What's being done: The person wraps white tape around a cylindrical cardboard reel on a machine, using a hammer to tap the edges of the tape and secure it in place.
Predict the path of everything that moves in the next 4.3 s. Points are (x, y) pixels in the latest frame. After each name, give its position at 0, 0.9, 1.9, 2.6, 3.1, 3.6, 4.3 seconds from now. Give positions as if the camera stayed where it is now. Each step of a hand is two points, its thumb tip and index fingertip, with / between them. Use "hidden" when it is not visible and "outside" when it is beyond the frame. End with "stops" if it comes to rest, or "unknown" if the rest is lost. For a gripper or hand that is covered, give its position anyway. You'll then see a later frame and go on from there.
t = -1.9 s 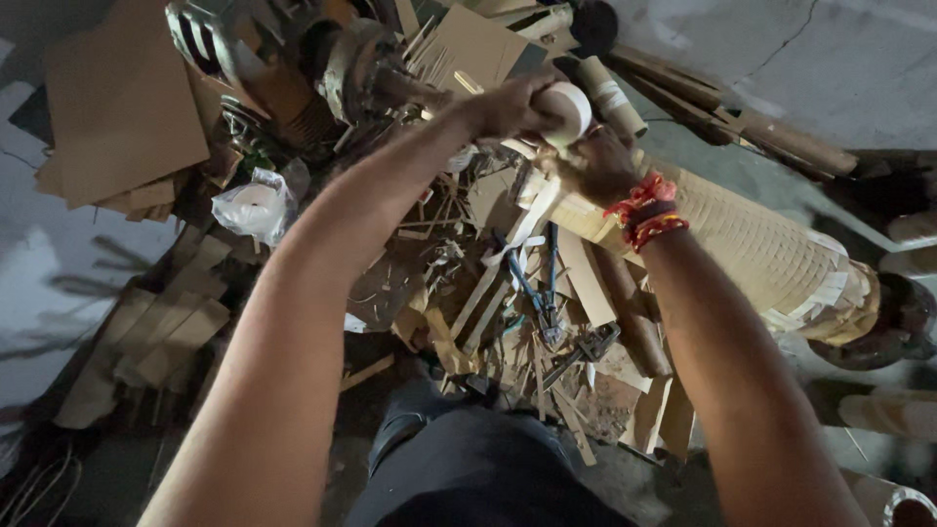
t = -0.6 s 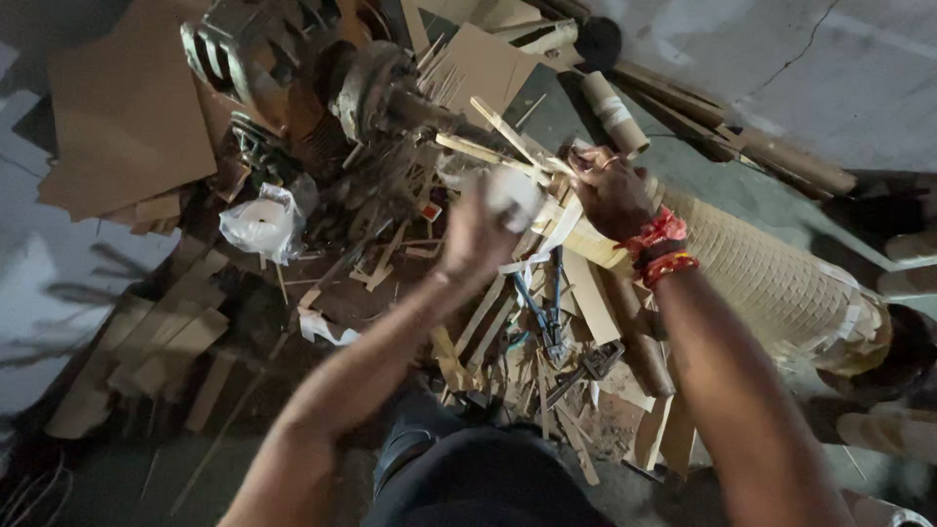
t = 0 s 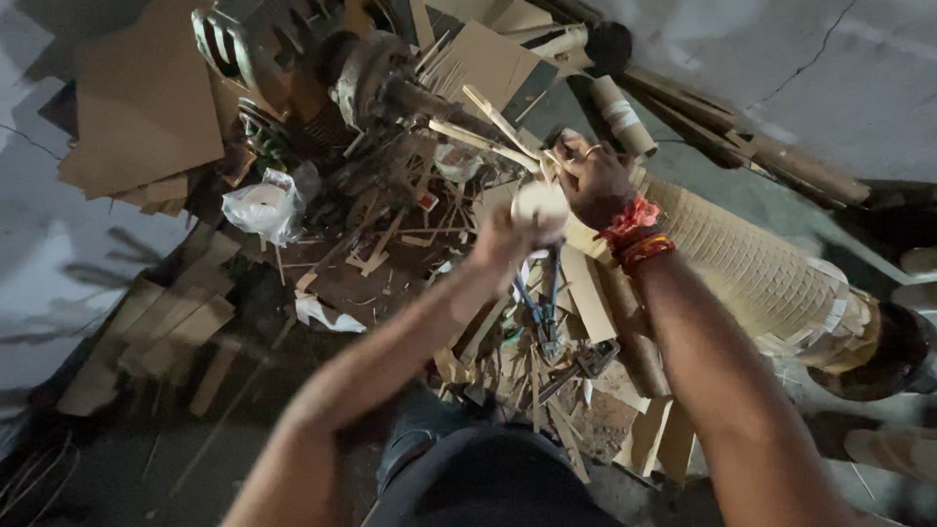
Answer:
white tape roll: (539, 209) (547, 84) (504, 216) (454, 243) (579, 282) (567, 73) (575, 36)
left hand: (558, 217)/(551, 186) (544, 89)/(532, 56) (500, 217)/(479, 201) (485, 263)/(458, 260) (572, 289)/(567, 259) (585, 96)/(557, 50) (555, 64)/(544, 19)
right hand: (560, 172)/(556, 151) (577, 195)/(560, 164) (557, 183)/(542, 159) (549, 190)/(531, 161) (551, 191)/(532, 164) (557, 206)/(545, 188) (559, 195)/(540, 156)

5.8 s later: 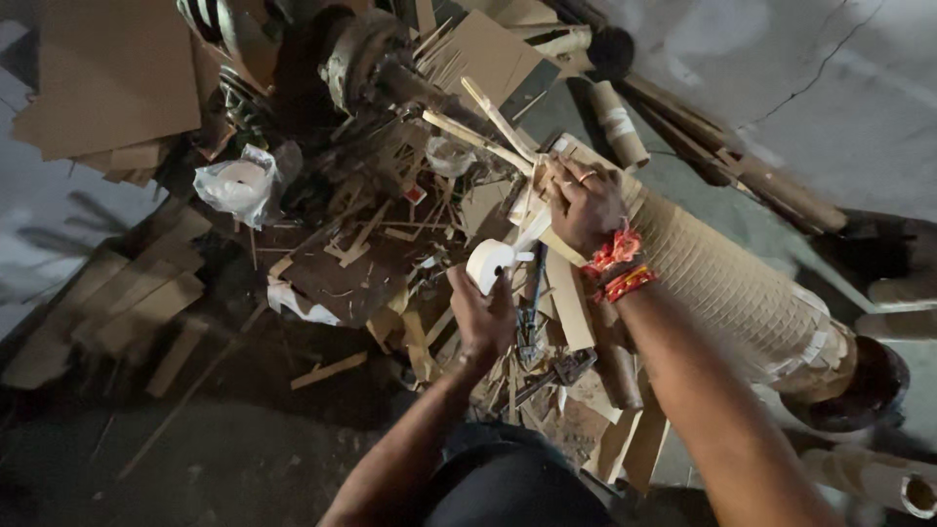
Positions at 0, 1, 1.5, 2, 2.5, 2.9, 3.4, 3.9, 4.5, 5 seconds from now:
white tape roll: (490, 266) (460, 272) (496, 289) (495, 308) (481, 308) (476, 321) (461, 311) (455, 303) (425, 405) (426, 433)
left hand: (515, 270)/(491, 262) (469, 268)/(456, 254) (480, 281)/(499, 285) (507, 324)/(493, 289) (464, 313)/(480, 313) (487, 335)/(460, 294) (483, 321)/(464, 312) (468, 316)/(439, 331) (443, 405)/(426, 391) (432, 439)/(409, 431)
right hand: (556, 188)/(556, 158) (552, 232)/(542, 245) (501, 279)/(493, 292) (491, 280)/(512, 307) (490, 288)/(478, 299) (476, 298)/(474, 284) (539, 288)/(520, 300) (493, 335)/(485, 329) (440, 391)/(443, 396) (437, 407)/(433, 401)

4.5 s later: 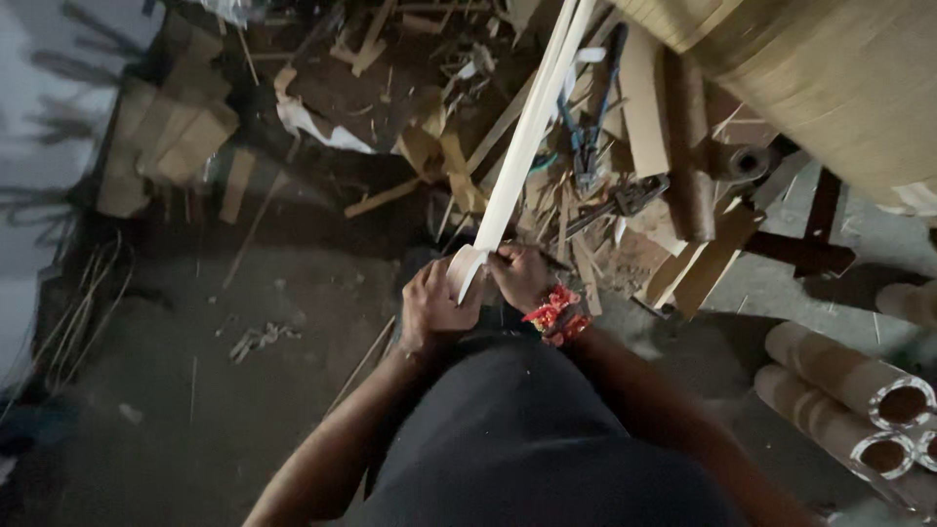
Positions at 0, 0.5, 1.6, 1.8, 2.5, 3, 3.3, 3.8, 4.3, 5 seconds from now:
white tape roll: (467, 274) (471, 299) (448, 335) (456, 362) (458, 359) (424, 404) (426, 383) (437, 356) (442, 358) (436, 365)
left hand: (489, 273)/(468, 257) (477, 305)/(452, 296) (450, 353)/(429, 341) (453, 361)/(443, 341) (525, 177)/(546, 187) (565, 131)/(554, 159) (556, 167)/(556, 175) (532, 168)/(530, 200) outside/(609, 13) (558, 141)/(566, 151)
right hand: (484, 254)/(488, 259) (482, 271)/(477, 265) (457, 342)/(447, 334) (446, 374)/(444, 364) (470, 341)/(457, 338) (447, 386)/(428, 372) (448, 373)/(432, 359) (445, 355)/(439, 339) (447, 346)/(443, 332) (449, 355)/(443, 339)

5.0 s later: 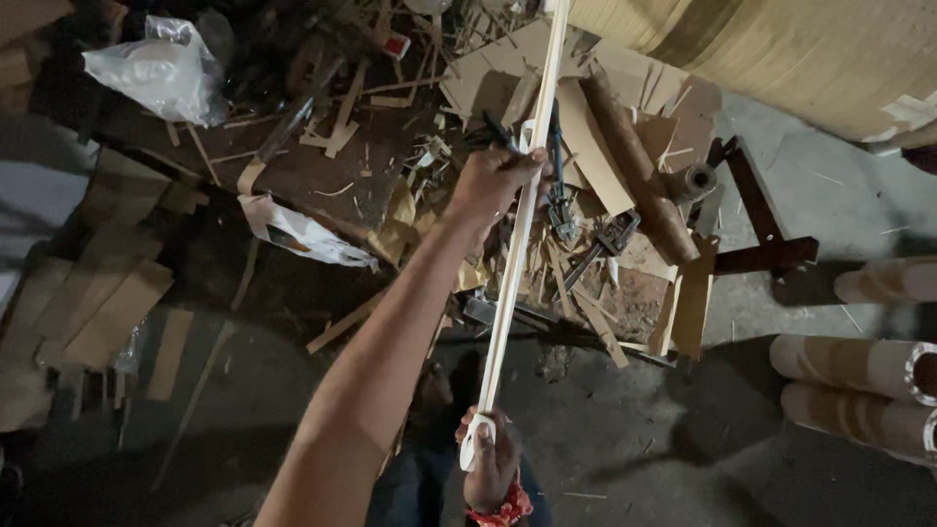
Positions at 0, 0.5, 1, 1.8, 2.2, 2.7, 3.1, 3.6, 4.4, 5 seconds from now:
white tape roll: (477, 442) (480, 446) (484, 449) (475, 364) (472, 336) (450, 288) (426, 274) (456, 198) (492, 137) (519, 93)
left hand: (548, 163)/(556, 172) (539, 162)/(541, 181) (541, 169)/(551, 180) (560, 78)/(561, 108) (551, 68)/(550, 103) (554, 37)/(546, 38) (538, 51)/(550, 53) (553, 32)/(548, 59) (567, 7)/(556, 43) (495, 148)/(501, 92)
right hand: (490, 423)/(475, 411) (489, 433)/(478, 414) (493, 435)/(485, 416) (483, 346)/(469, 337) (486, 315)/(471, 304) (457, 265)/(440, 271) (441, 245)/(431, 243) (462, 174)/(454, 188) (495, 114)/(496, 114) (534, 45)/(519, 65)

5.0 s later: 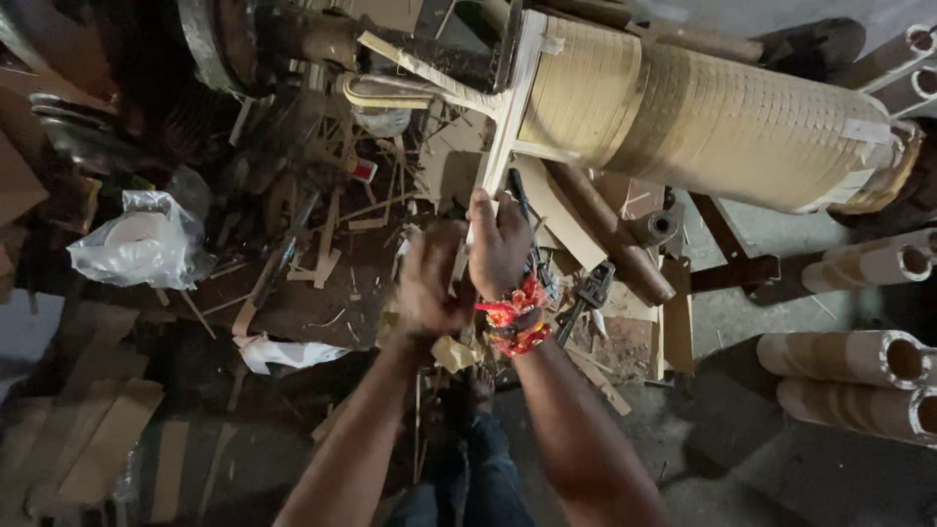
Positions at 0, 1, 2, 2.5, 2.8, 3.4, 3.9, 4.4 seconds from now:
white tape roll: (480, 227) (466, 203) (508, 170) (497, 193) (493, 190) (508, 185) (487, 176) (479, 198)
metal hammer: (297, 227) (297, 227) (302, 225) (306, 225) (551, 55) (606, 11) (526, 60) (537, 82)
left hand: (465, 264)/(461, 216) (491, 212)/(461, 187) (511, 197)/(484, 168) (505, 196)/(475, 171) (510, 201)/(484, 174) (504, 191)/(479, 162) (506, 190)/(480, 159) (488, 201)/(465, 179)
right hand: (486, 188)/(475, 199) (507, 195)/(494, 178) (259, 165)/(270, 178) (295, 243)/(319, 241) (559, 144)/(575, 78) (579, 100)/(588, 68) (544, 116)/(538, 103) (539, 125)/(549, 117)

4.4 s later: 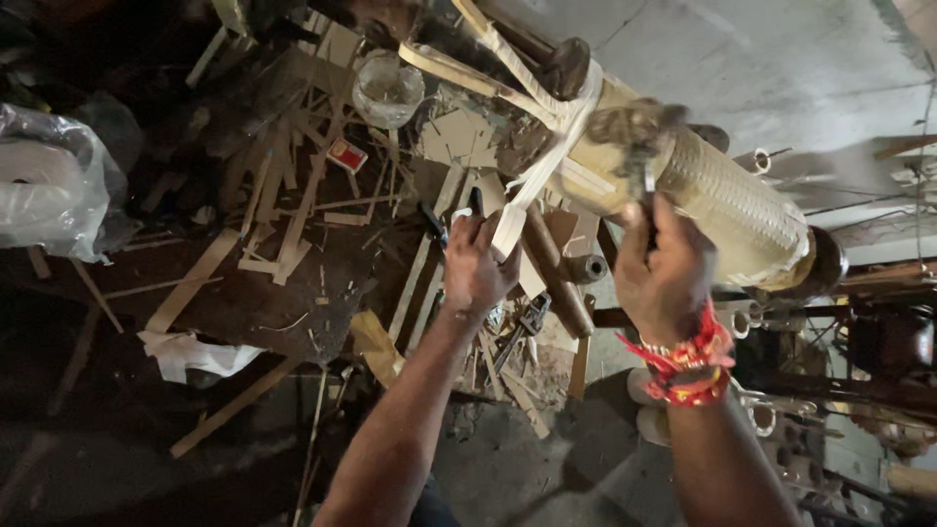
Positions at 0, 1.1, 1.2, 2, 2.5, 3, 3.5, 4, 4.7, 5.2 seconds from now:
white tape roll: (507, 234) (533, 182) (531, 182) (537, 204) (546, 213) (536, 213) (528, 212) (525, 233) (526, 227) (540, 245)
metal hammer: (641, 158) (587, 168) (573, 160) (717, 95) (615, 72) (699, 2) (638, 80) (759, 4) (780, 28) (696, 127)
left hand: (514, 238)/(497, 212) (559, 187)/(537, 180) (563, 182)/(543, 178) (554, 205)/(541, 183) (553, 207)/(538, 185) (547, 217)/(533, 191) (546, 211)/(531, 193) (540, 224)/(525, 203) (541, 231)/(524, 212) (539, 238)/(524, 213)
right hand: (639, 201)/(643, 194) (552, 157)/(561, 152) (535, 157)/(531, 181) (701, 108)/(698, 116) (663, 24)/(680, 37) (679, 35)/(670, 52) (645, 99)/(643, 112) (727, 34)/(714, 52) (722, 84)/(706, 96) (670, 141)/(674, 144)

